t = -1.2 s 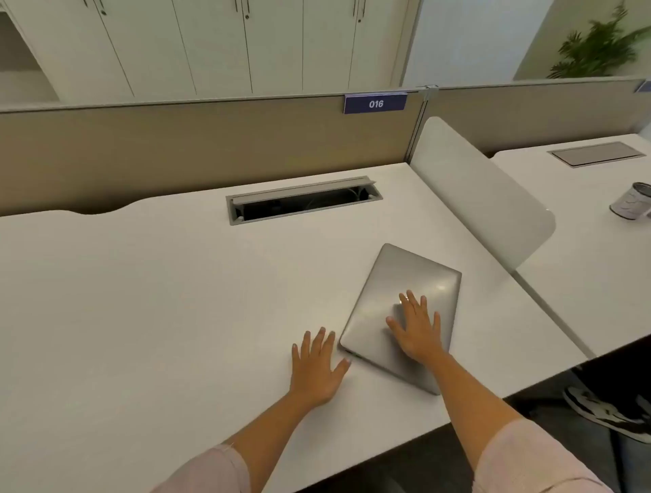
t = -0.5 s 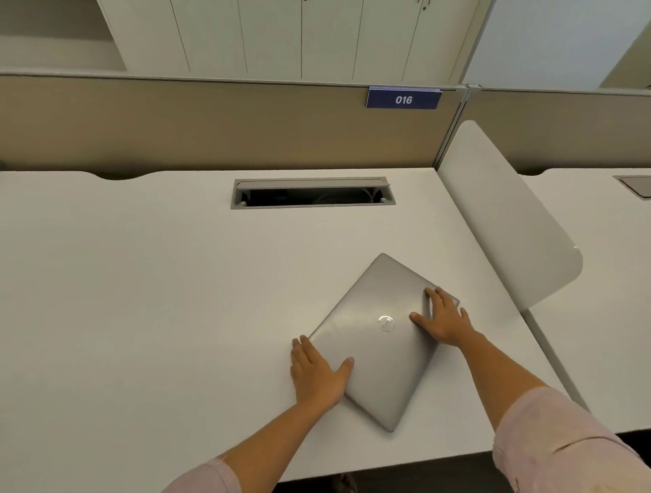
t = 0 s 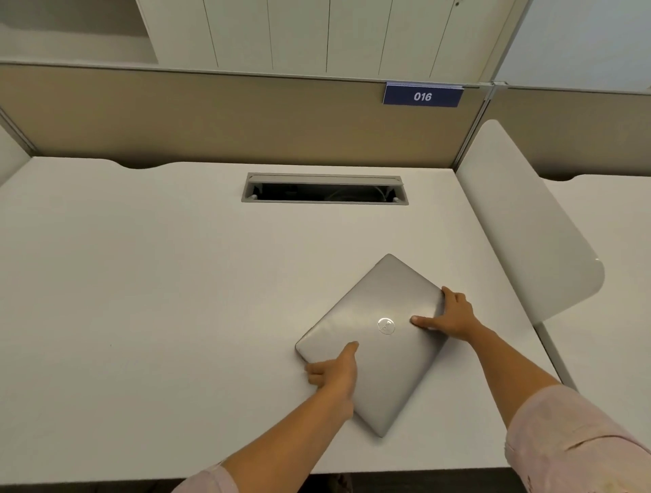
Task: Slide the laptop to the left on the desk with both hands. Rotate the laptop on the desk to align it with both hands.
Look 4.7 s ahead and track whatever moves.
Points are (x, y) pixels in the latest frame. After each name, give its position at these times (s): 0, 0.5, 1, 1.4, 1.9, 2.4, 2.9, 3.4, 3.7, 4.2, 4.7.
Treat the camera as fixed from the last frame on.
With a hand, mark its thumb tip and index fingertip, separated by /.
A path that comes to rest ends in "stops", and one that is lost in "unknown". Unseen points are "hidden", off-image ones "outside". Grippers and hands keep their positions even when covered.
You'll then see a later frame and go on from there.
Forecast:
silver Dell laptop: (381, 335) (375, 339) (340, 334) (287, 313) (245, 289) (243, 286) (240, 285) (249, 283) (244, 279) (242, 275) (243, 272)
left hand: (346, 337)/(313, 368) (318, 321)/(314, 356) (277, 309)/(278, 347) (215, 284)/(219, 325) (173, 256)/(182, 286) (225, 298)/(166, 295) (221, 347)/(165, 296) (209, 345)/(176, 276) (194, 336)/(179, 264) (188, 329)/(180, 266) (190, 325)/(181, 263)
right hand: (411, 319)/(444, 288) (406, 329)/(440, 303) (371, 324)/(410, 301) (318, 303)/(361, 283) (277, 279)/(320, 266) (276, 276)/(317, 261) (278, 277)/(317, 257) (286, 288)/(326, 276) (276, 312)/(312, 284) (282, 319)/(306, 291) (287, 316)/(305, 288)

